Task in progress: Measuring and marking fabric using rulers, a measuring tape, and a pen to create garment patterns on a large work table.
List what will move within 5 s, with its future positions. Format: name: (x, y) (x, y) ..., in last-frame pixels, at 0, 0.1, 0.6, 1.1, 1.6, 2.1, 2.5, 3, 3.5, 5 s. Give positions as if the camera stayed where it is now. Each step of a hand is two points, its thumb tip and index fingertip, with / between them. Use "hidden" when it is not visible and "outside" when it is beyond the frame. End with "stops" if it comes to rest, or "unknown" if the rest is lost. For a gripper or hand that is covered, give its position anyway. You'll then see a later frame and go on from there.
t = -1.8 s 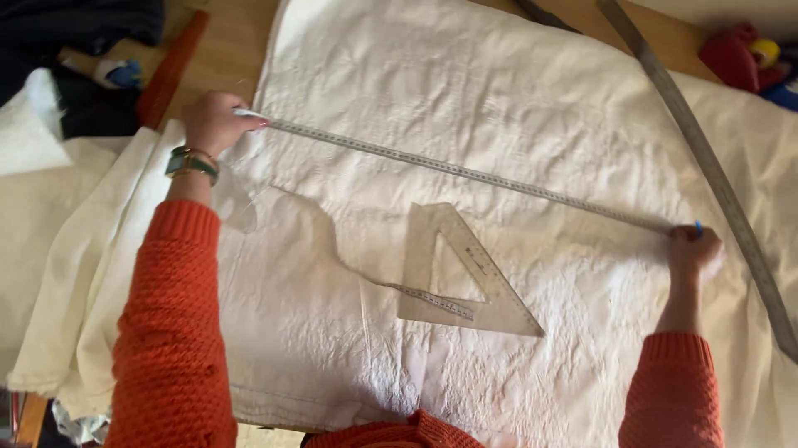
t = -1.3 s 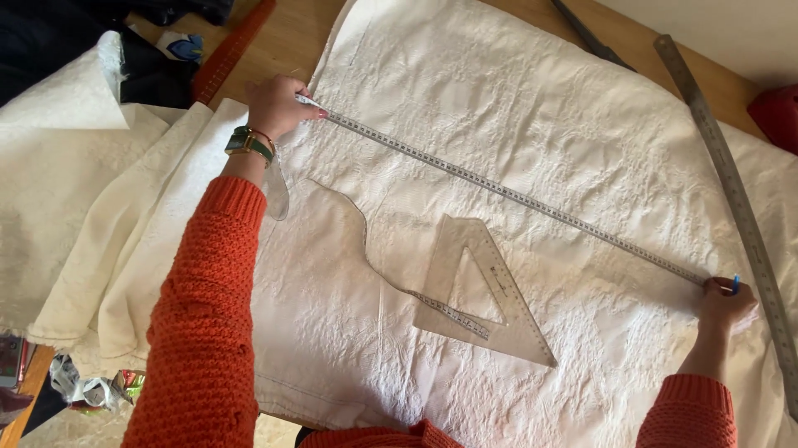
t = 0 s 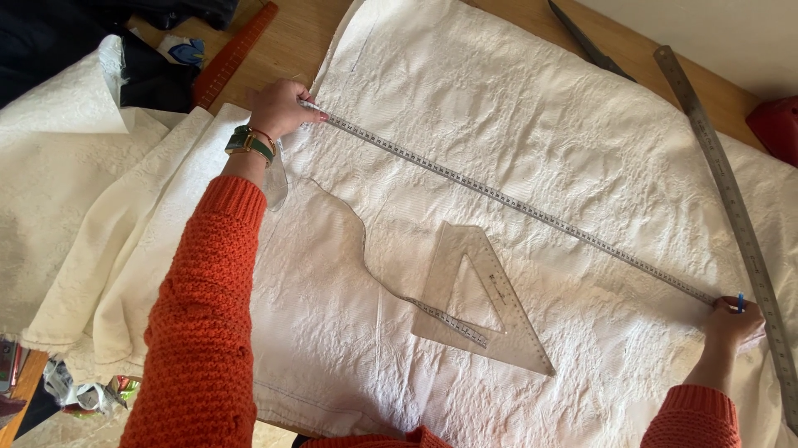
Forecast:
white measuring tape: (436, 168) (438, 169) (428, 168) (405, 160) (413, 165) (441, 165) (444, 159) (410, 139) (436, 157) (435, 156)
blue pen: (741, 302) (741, 303) (672, 294) (689, 308) (703, 312) (719, 312) (721, 300) (704, 285) (701, 293) (777, 335)
left hand: (332, 122)/(312, 109) (332, 122)/(313, 109) (329, 118)/(311, 105) (315, 113)/(300, 103) (314, 118)/(299, 107) (330, 116)/(314, 104) (319, 107)/(311, 77) (633, 285)/(666, 276) (690, 310)/(708, 296) (701, 308)/(722, 298)
right hand: (720, 300)/(724, 294) (721, 300)/(724, 295) (669, 285)/(686, 275) (680, 293)/(701, 284) (694, 296)/(711, 291) (708, 314)/(720, 302) (719, 309)/(717, 292) (707, 292)/(709, 282) (706, 303)/(711, 296) outside/(768, 328)

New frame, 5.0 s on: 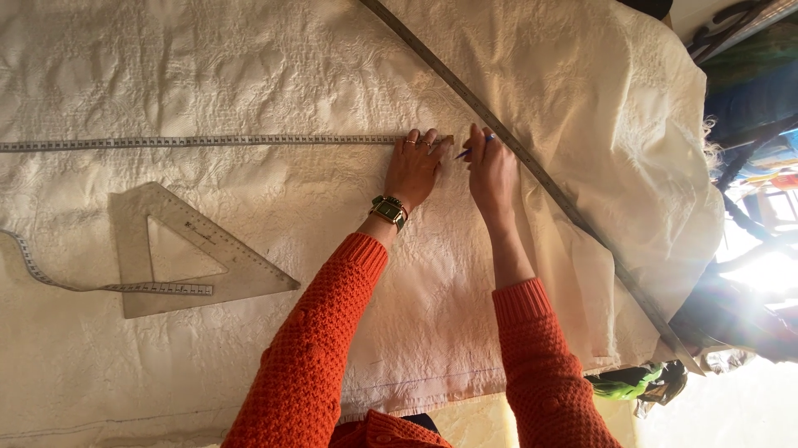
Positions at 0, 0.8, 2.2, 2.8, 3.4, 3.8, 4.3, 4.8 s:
white measuring tape: (162, 142) (124, 133) (72, 144) stops
blue pen: (466, 152) (392, 163) (300, 321) (265, 346) (543, 322) (609, 261) (544, 183) (554, 219)
long steel ruler: (517, 149) (517, 149) (517, 149) (517, 149) (517, 149) (517, 149) (501, 141) (558, 228)
left hand: (437, 162)/(449, 143) (229, 309)/(232, 293) outside (91, 427)/(51, 405) (324, 406)/(323, 361) (384, 386)/(384, 340) (382, 358)/(373, 314) (378, 357)/(371, 312)
right hand: (475, 128)/(465, 149) (397, 173)/(385, 153) (288, 323)/(284, 311) (252, 347)/(252, 334) (521, 313)/(535, 301) (587, 258)/(604, 245) (542, 182)/(545, 187) (551, 215)/(556, 230)

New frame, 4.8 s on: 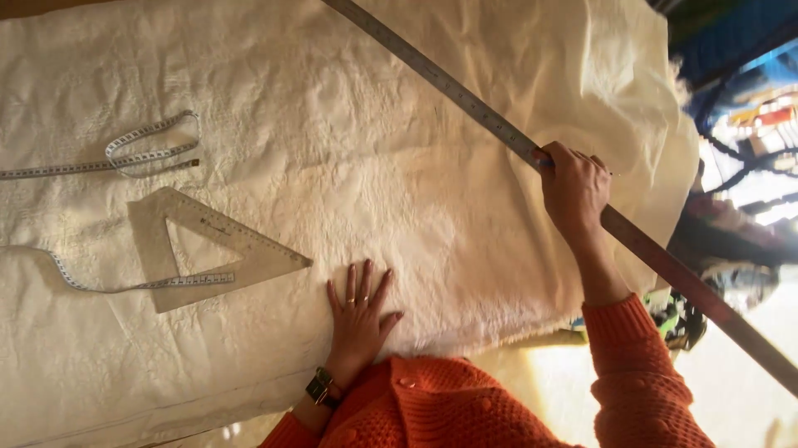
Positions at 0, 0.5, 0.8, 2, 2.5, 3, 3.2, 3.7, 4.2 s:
blue pen: (544, 159) (517, 373) (501, 379) (495, 371) (495, 370) (533, 240) (467, 127) (451, 135) (453, 122)
long steel ruler: (549, 165) (451, 204) (453, 207) (446, 206) (444, 202) (449, 232) (449, 225) (451, 227) (453, 230)
left hand: (402, 312)/(389, 270) (408, 305)/(396, 262) (441, 206)/(437, 169) (447, 196)/(431, 139) (445, 196)/(429, 139) (448, 199)/(432, 145) (449, 210)/(435, 138) (450, 216)/(437, 142) (453, 216)/(436, 139)
right hand: (540, 157)/(547, 169) (506, 362)/(499, 365) (487, 365)/(495, 346) (482, 357)/(486, 356) (481, 356)/(484, 355) (553, 225)/(527, 224) (481, 130)/(473, 125) (453, 131)/(447, 130) (459, 123)/(454, 116)

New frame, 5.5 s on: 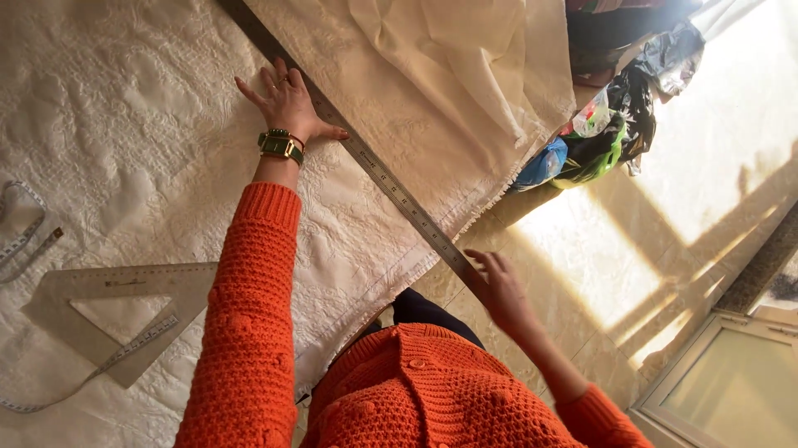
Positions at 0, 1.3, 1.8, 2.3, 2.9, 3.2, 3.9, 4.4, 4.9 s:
blue pen: hidden outside outside (368, 113) (253, 319) (255, 279) (232, 251) (187, 184) (138, 112)
long steel ruler: (355, 147) outside outside (147, 3) stops
clear triangular set square: (120, 316) (120, 316) (120, 316) (120, 316) (120, 316) (129, 322) (136, 304) (115, 145) (13, 99)
left hand: (348, 137)/(290, 65) (375, 257)/(341, 220) (378, 254)/(345, 220) (251, 342)/(191, 348) outside outside (96, 415)/(24, 418) (66, 396)/(29, 386) (63, 402)/(21, 395)
right hand: (471, 273)/(469, 252) outside outside (316, 151)/(307, 137) (231, 354)/(214, 348) (213, 315)/(197, 284) (166, 302)/(192, 260) (167, 148)/(175, 154) (72, 132)/(61, 105)

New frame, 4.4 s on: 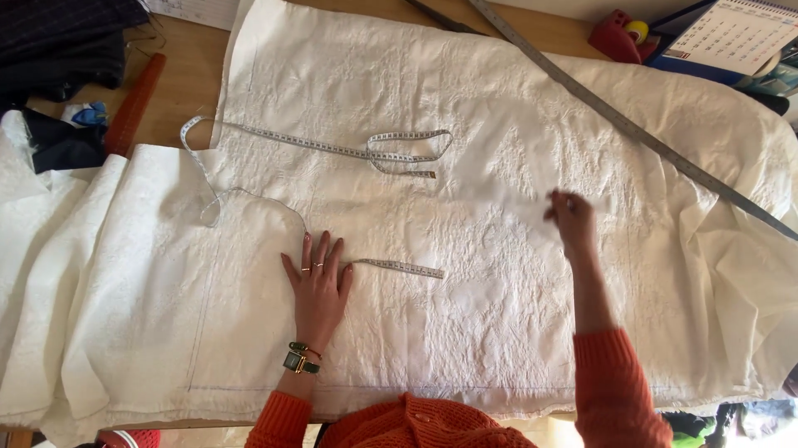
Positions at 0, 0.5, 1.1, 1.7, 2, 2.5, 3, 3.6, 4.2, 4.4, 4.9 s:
blue pen: (532, 218) (542, 161) (554, 305) (527, 306) (526, 314) (565, 339) (704, 357) (796, 210) (785, 173) (775, 149) (651, 128)
long steel ruler: (630, 128) (630, 128) (630, 128) (630, 128) (630, 128) (630, 128) (630, 128) (700, 166) (739, 131) (660, 111) (538, 112)
clear triangular set square: (524, 168) (483, 99) stops
large white fabric: (405, 224) (405, 224) (391, 212) (398, 216) (406, 219) (419, 222) (480, 225) stops
left hand: (350, 268)/(342, 242) (348, 270)/(339, 245) outside (222, 329)/(223, 333) (128, 345)/(125, 333) (107, 396)/outside (539, 335)/(525, 293) (627, 303)/(624, 266) (636, 301)/(631, 264) (635, 298)/(631, 260) (634, 292)/(635, 253)
right hand: (553, 195)/(545, 199) (492, 137)/(503, 122) (536, 294)/(547, 283) (514, 303)/(519, 292) (510, 310)/(516, 295) (511, 325)/(514, 304) (639, 332)/(649, 317) (727, 206)/(734, 193) (749, 169)/(766, 150) (698, 152)/(713, 131) (595, 137)/(601, 123)

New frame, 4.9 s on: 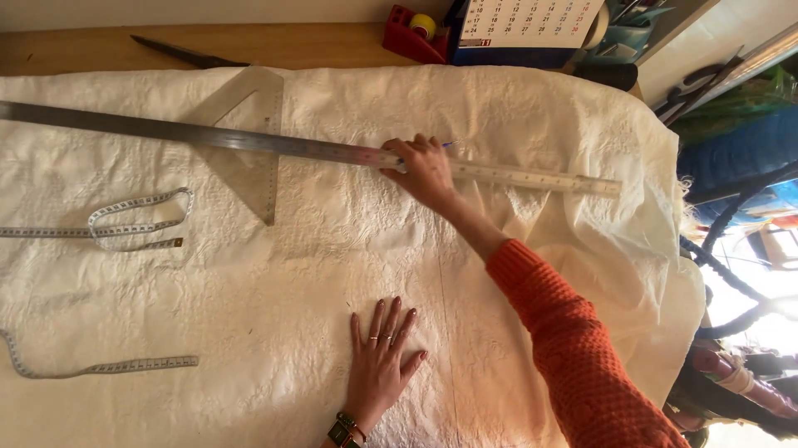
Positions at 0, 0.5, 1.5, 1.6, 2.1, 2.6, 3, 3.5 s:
blue pen: (444, 144) (416, 142) (292, 141) (320, 129) (647, 115) (654, 109) (695, 90) (534, 275)
long steel ruler: (305, 148) (305, 158) (190, 177) (193, 174) (209, 175) stops
large white fabric: (305, 274) (305, 274) (305, 274) (305, 274) (305, 274) (305, 274) (311, 278) (322, 275)
right hand: (384, 165)/(383, 148) (357, 177)/(356, 157) (240, 189)/(234, 157) (270, 171)/(264, 143) (599, 107)/(586, 85) (600, 124)/(599, 74) (605, 107)/(619, 105) (500, 298)/(478, 290)

